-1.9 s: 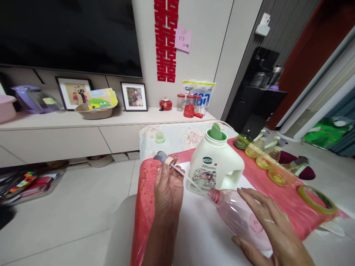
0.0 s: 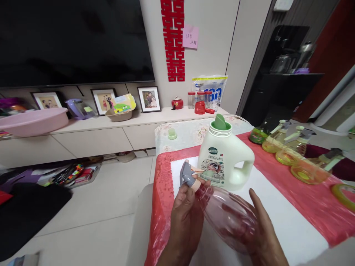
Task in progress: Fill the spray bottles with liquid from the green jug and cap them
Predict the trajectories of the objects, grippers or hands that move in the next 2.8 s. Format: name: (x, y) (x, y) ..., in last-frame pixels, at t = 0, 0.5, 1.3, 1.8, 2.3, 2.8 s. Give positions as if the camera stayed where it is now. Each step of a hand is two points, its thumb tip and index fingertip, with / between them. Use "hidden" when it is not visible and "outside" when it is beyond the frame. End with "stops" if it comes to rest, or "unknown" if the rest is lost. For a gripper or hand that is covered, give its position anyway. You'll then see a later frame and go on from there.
pink translucent bottle: (229, 216) (224, 217) (224, 210) (225, 216) (223, 220) (222, 221)
right hand: (242, 230)/(250, 192) (247, 214)/(233, 198) (230, 230)/(238, 198) (241, 218)/(237, 199) (239, 223)/(229, 204) (236, 227)/(226, 203)

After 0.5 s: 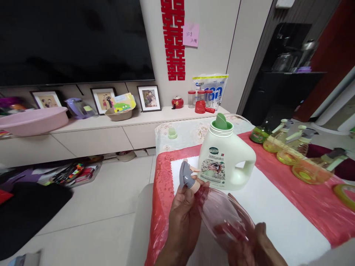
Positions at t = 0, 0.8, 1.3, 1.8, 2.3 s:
left hand: (194, 188)/(194, 177) (192, 186)/(191, 176) (197, 189)/(197, 179) (196, 191)/(198, 185) (194, 189)/(199, 183)
right hand: (248, 216)/(234, 198) (231, 231)/(239, 198) (242, 219)/(238, 199) (241, 225)/(230, 204) (237, 228)/(227, 204)

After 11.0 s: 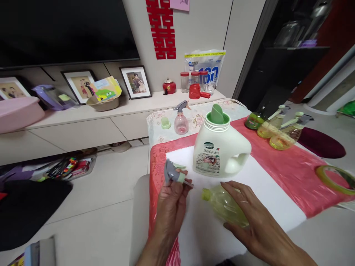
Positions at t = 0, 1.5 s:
yellow translucent bottle: (226, 205) (209, 215)
gray and green spray head: (174, 173) (188, 191)
left hand: (182, 181)/(180, 172) (190, 196)/(191, 182)
right hand: (231, 217)/(223, 185) (207, 232)/(209, 192)

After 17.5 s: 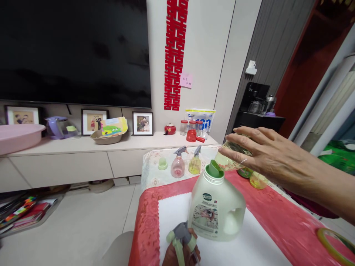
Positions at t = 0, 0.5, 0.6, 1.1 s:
yellow translucent bottle: (233, 157) (236, 160) (250, 166) (253, 263)
gray and green spray head: hidden (178, 234) (174, 231) (148, 220)
right hand: (243, 156)/(222, 151) (253, 159)/(230, 148) (261, 174)/(245, 150) outside/(247, 239)

